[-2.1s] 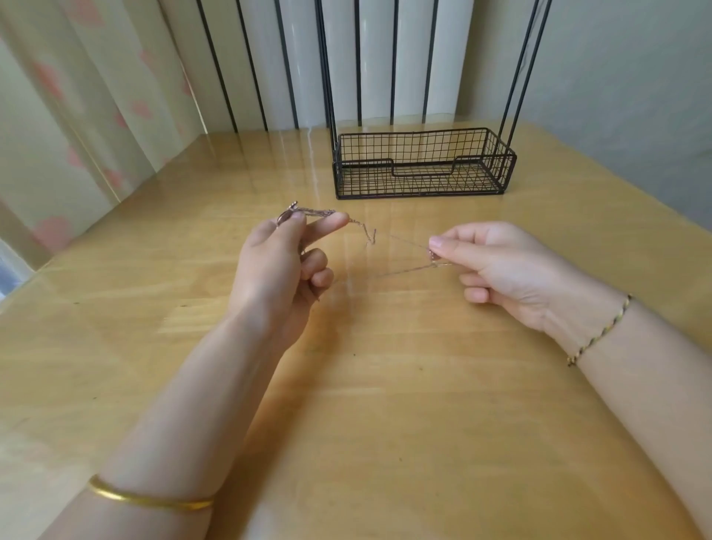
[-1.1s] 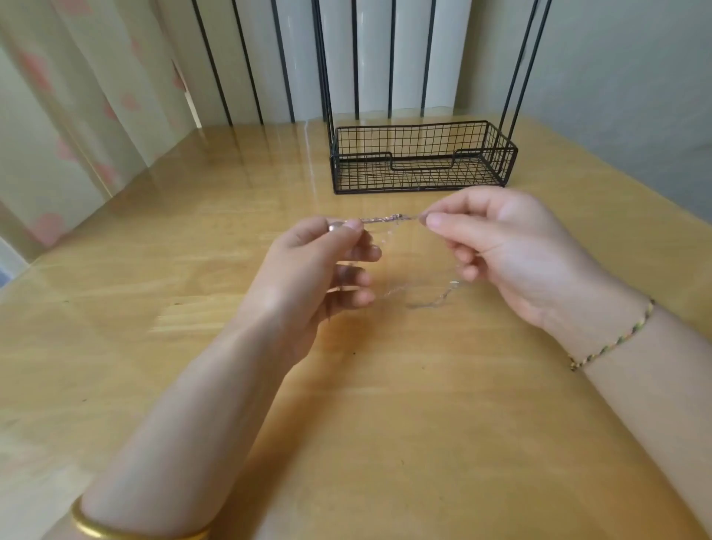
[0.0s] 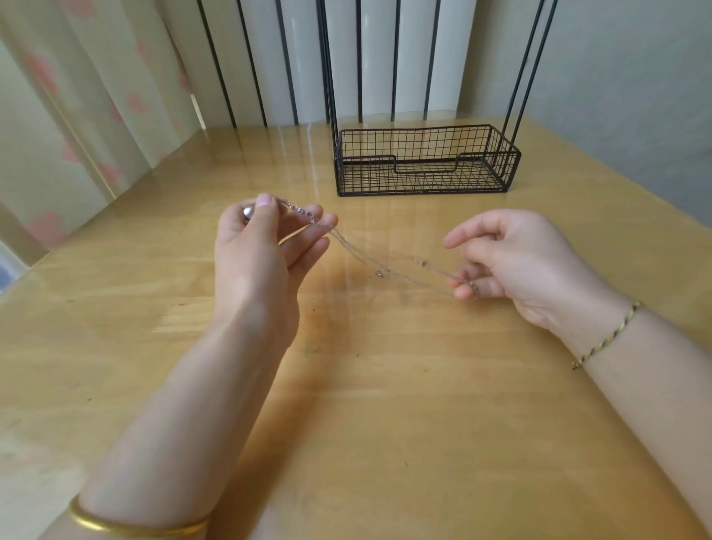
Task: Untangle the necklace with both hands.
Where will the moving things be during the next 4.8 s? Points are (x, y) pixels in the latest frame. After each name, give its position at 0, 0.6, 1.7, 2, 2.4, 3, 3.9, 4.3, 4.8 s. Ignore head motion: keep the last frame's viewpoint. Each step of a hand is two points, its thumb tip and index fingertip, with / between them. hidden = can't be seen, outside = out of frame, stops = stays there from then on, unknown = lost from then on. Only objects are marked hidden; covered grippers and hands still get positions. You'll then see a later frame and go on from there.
thin metal chain necklace with pendants: (339, 237) (380, 256) (389, 272) (383, 267) (377, 274) (379, 276) (379, 283) (369, 283) (352, 244)
left hand: (267, 193)/(281, 201) (362, 195)/(377, 208) (390, 243)/(379, 216) (391, 232)/(382, 207) (383, 227)/(381, 211) (381, 227)/(370, 209) (385, 234)/(386, 263) (380, 227)/(376, 254) (334, 187)/(329, 226)
right hand: (465, 252)/(445, 245) (394, 224)/(384, 217) (402, 226)/(404, 238) (400, 230)/(397, 237) (389, 237)/(392, 225) (378, 243)/(384, 242) (407, 246)/(410, 247) (410, 229)/(417, 225) (443, 225)/(455, 193)

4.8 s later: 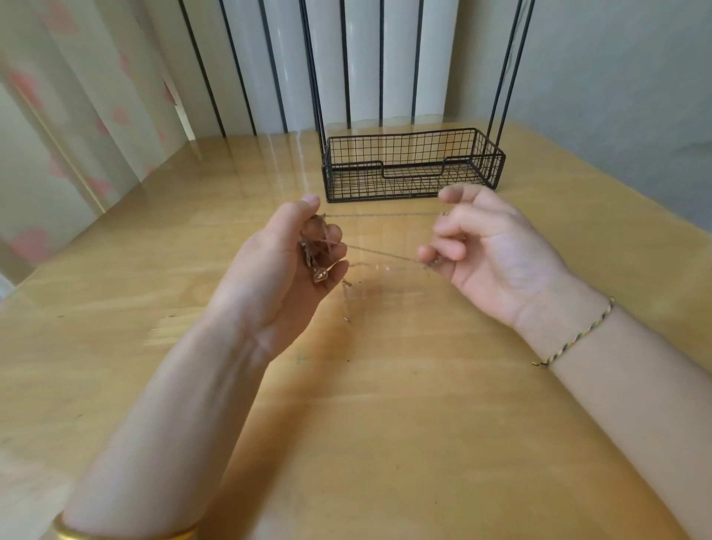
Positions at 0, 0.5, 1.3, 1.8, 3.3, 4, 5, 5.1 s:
thin metal chain necklace with pendants: (339, 251) (346, 250) (330, 245) (327, 245) (375, 257) (381, 257) (388, 265) (387, 265)
left hand: (319, 195)/(314, 234) (310, 184)/(306, 224) (326, 203)/(324, 207) (327, 211)/(324, 220) (358, 234)/(369, 250) (352, 226)/(371, 238) (375, 221)/(380, 230) (373, 225)/(379, 232)
right hand: (429, 229)/(439, 197) (426, 238)/(433, 226) (403, 231)/(397, 233) (422, 244)/(427, 233) (389, 239)/(390, 239) (396, 242)/(391, 235) (390, 227)/(388, 232) (390, 226)/(388, 233)

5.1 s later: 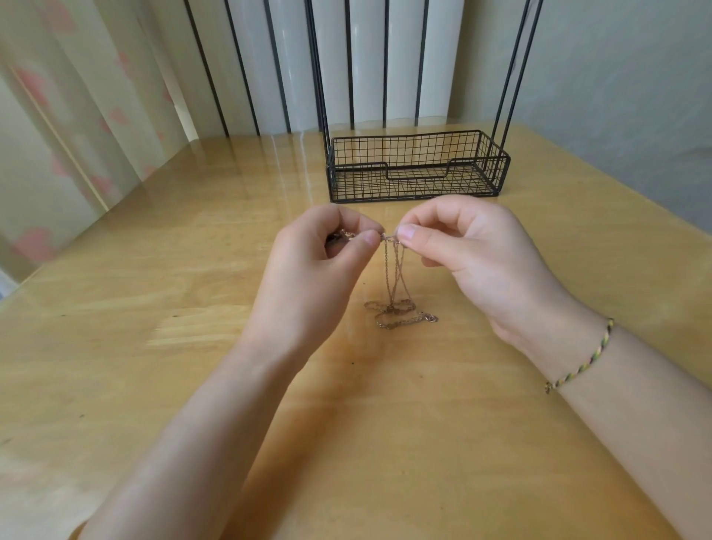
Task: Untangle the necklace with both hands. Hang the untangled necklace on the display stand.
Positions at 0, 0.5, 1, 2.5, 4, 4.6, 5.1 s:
thin metal chain necklace with pendants: (393, 267) (387, 269) (378, 264) (393, 259) (484, 212) (455, 208) (460, 218)
left hand: (379, 226)/(385, 234) (366, 218)/(369, 236) (347, 208)/(363, 230) (384, 199)/(389, 223) (464, 137)/(483, 140) (473, 149)/(469, 168) (459, 168)/(455, 177)
right hand: (396, 227)/(394, 235) (389, 231)/(391, 241) (398, 223)/(394, 238) (504, 227)/(491, 230) (486, 153)/(488, 158) (465, 170)/(460, 172) (466, 175)/(464, 181)

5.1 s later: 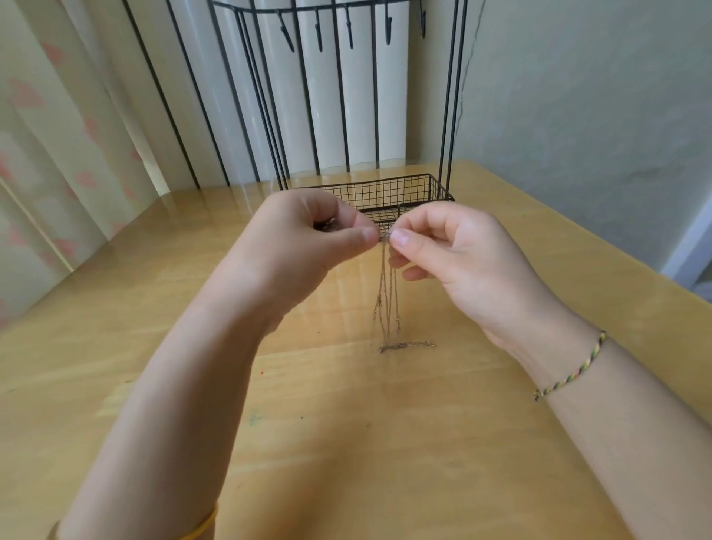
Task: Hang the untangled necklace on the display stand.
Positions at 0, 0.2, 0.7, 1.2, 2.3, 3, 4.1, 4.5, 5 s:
thin metal chain necklace with pendants: (386, 273) (388, 274) (379, 276) (395, 288) (384, 272) (388, 272) (389, 284) (386, 278) (383, 265)
left hand: (380, 229)/(376, 238) (384, 237)/(382, 236) (364, 217)/(368, 226) (378, 225)/(381, 231) (369, 220)/(378, 203) (367, 217)/(383, 220) (353, 245)/(367, 238) (367, 252)/(376, 243) (350, 257)/(358, 245)
right hand: (389, 233)/(386, 240) (390, 231)/(385, 243) (391, 237)/(389, 249) (381, 256)/(377, 242) (401, 235)/(408, 238) (394, 246)/(397, 248) (405, 263)/(402, 265) (412, 262)/(411, 266) (414, 251)/(411, 253)

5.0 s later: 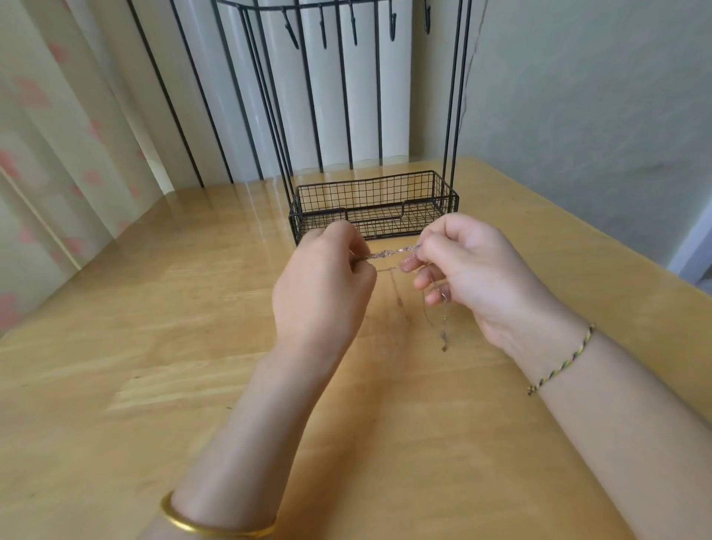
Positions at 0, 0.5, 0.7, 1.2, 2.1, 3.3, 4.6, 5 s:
thin metal chain necklace with pendants: (388, 262) (397, 258) (401, 252) (414, 257) (377, 291) (402, 261) (367, 302) (371, 284)
left hand: (356, 254)/(363, 242) (332, 254)/(341, 249) (324, 245)/(331, 240) (316, 236)/(323, 238) (321, 207)/(384, 245) (294, 249)/(298, 256) (361, 285)/(376, 288) (354, 267)/(374, 264)
right hand: (420, 247)/(416, 249) (447, 239)/(447, 233) (453, 242)/(451, 234) (452, 242)/(458, 238) (396, 277)/(377, 285) (490, 229)/(515, 181) (458, 245)/(442, 235) (443, 269)/(430, 262)

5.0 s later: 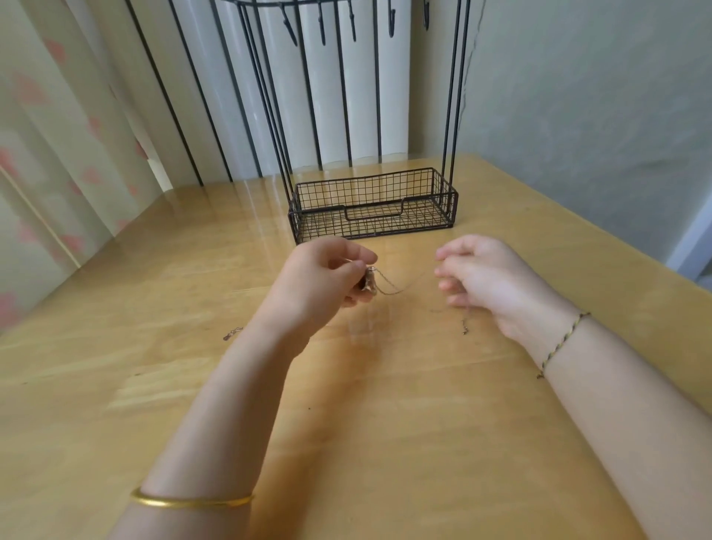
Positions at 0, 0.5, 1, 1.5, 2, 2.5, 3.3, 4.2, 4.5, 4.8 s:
thin metal chain necklace with pendants: (370, 281) (379, 281) (390, 277) (371, 268) (383, 268) (394, 273) (387, 269) (381, 272) (376, 272) (394, 278)
left hand: (354, 264)/(374, 261) (375, 266)/(384, 257) (372, 259)/(382, 254) (350, 253)/(373, 253) (352, 249)/(380, 248) (383, 253)/(392, 268) (379, 244)/(384, 255) (375, 243)/(379, 252) (370, 241)/(374, 250) (386, 253)/(386, 266)
right hand: (443, 266)/(429, 259) (384, 272)/(377, 261) (393, 258)/(391, 266) (410, 240)/(402, 248) (392, 255)/(389, 256) (401, 253)/(396, 252) (392, 244)/(394, 248) (392, 252)/(388, 254) (386, 251)/(384, 256) (394, 243)/(391, 248)

